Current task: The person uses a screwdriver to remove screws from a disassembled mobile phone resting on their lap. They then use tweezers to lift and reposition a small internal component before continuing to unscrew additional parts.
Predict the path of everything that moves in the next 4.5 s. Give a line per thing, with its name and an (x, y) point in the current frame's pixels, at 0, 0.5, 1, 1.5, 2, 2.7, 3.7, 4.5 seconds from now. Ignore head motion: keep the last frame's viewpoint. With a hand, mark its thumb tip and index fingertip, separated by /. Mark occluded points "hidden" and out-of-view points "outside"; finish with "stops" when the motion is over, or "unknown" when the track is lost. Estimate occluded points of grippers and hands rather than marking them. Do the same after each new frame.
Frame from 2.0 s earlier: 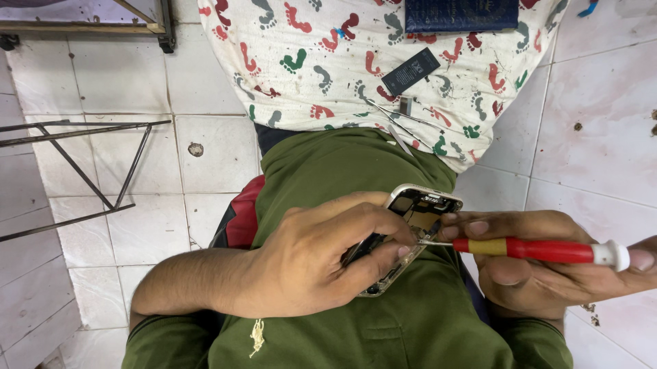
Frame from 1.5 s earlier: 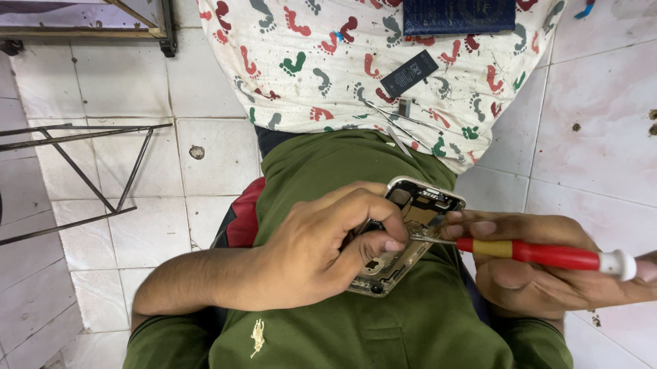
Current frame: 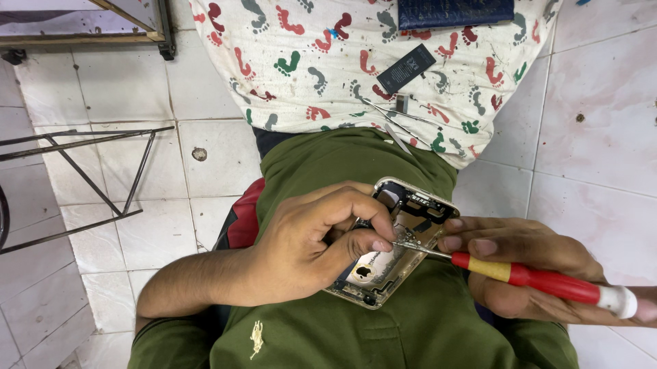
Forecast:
opened phone housing: (390, 242) (392, 243) (386, 243) (385, 244) (387, 245) (388, 247) (389, 250) (416, 254)
red screwdriver with yellow band: (524, 276) (528, 274) (499, 262) (497, 255) (489, 265) (494, 247) (492, 253) (585, 295)
left hand: (380, 240)/(380, 231) (388, 269)/(388, 226) (398, 281)/(399, 164) (397, 279)/(399, 166) (382, 248)/(405, 158) (388, 246)/(409, 157) (390, 247)/(411, 160) (401, 255)/(430, 183)
right hand: (591, 285)/(487, 244) (556, 285)/(472, 241) (461, 283)/(451, 230) (450, 269)/(446, 222) (430, 263)/(466, 228) (525, 278)/(439, 240) (473, 275)/(460, 247) (627, 343)/(564, 260)

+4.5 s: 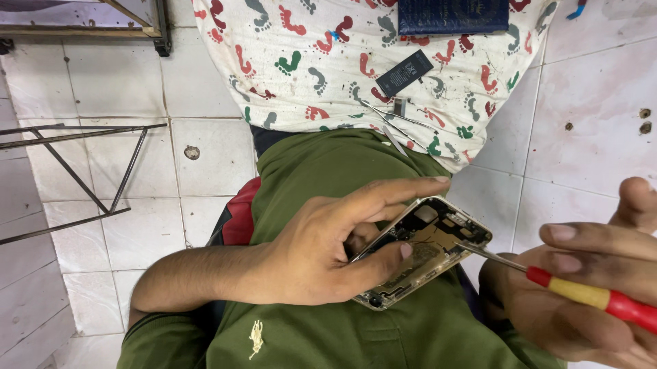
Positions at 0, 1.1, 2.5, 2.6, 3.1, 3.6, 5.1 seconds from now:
opened phone housing: (414, 251) (394, 250) (391, 241) (390, 243) (390, 240) (390, 238) (401, 239)
red screwdriver with yellow band: (575, 292) (554, 279) (543, 247) (540, 247) (540, 255) (541, 263) (550, 244)
left hand: (399, 253)/(429, 182) (392, 216)/(396, 191) (401, 253)/(397, 218) (401, 254)/(396, 221) (401, 258)/(397, 231) (400, 265)/(400, 228) (405, 257)/(405, 242)
right hand: (616, 337)/(555, 259) (600, 326)/(540, 257) (538, 253)/(526, 218) (538, 256)/(527, 226) (525, 264)/(520, 235) (525, 266)/(523, 233) (574, 244)/outside

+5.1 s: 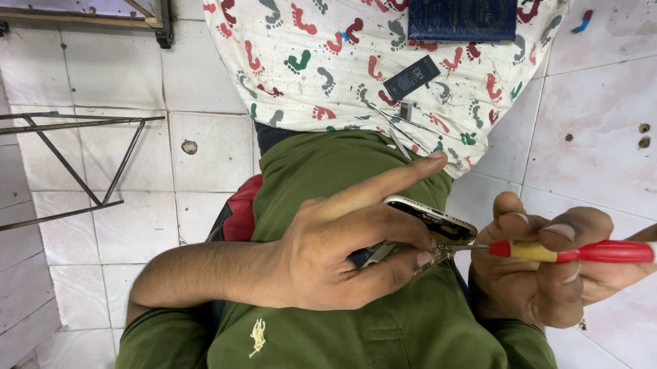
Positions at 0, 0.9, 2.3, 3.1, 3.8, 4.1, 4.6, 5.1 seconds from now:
opened phone housing: (411, 242) (410, 249) (406, 246) (372, 226) (371, 228) (369, 229) (357, 197) (354, 158)
red screwdriver with yellow band: (549, 251) (558, 274) (553, 288) (542, 235) (522, 237) (508, 237) (500, 196) (504, 166)
left hand: (413, 259)/(414, 245) (403, 241)/(403, 227) (405, 237)/(409, 222) (378, 191)/(396, 157) (383, 187)/(394, 164) (376, 192)/(387, 169) (366, 167)/(372, 156) (354, 138)/(367, 129)
right hand: (574, 252)/outside (574, 281)/(637, 270) (540, 290)/(624, 297) (543, 250)/(554, 224) (503, 247)/(502, 216) (492, 244)/(516, 222) (494, 200)/(555, 218) (502, 168)/(569, 176)

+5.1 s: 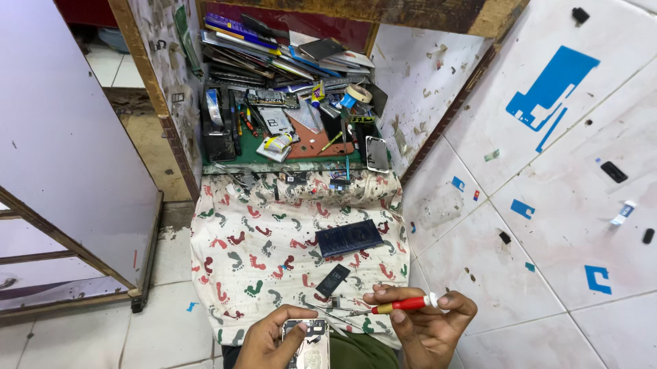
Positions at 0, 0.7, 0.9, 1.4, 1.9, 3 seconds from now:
opened phone housing: (307, 350) (302, 343) (307, 325) (310, 318) (308, 325) (309, 327)
red screwdriver with yellow band: (398, 305) (360, 299) (352, 312) (349, 331) (348, 338) (350, 332)
left hand: (303, 329)/(312, 319) (286, 307)/(294, 288) (279, 290)/(289, 263) (278, 299)/(285, 257) (279, 293)/(291, 267) (291, 309)/(295, 275)
right hand: (398, 307)/(437, 299) (359, 303)/(344, 299) (351, 307)/(333, 310) (344, 334)/(338, 336) (343, 346)/(338, 349) (342, 344)/(340, 339)

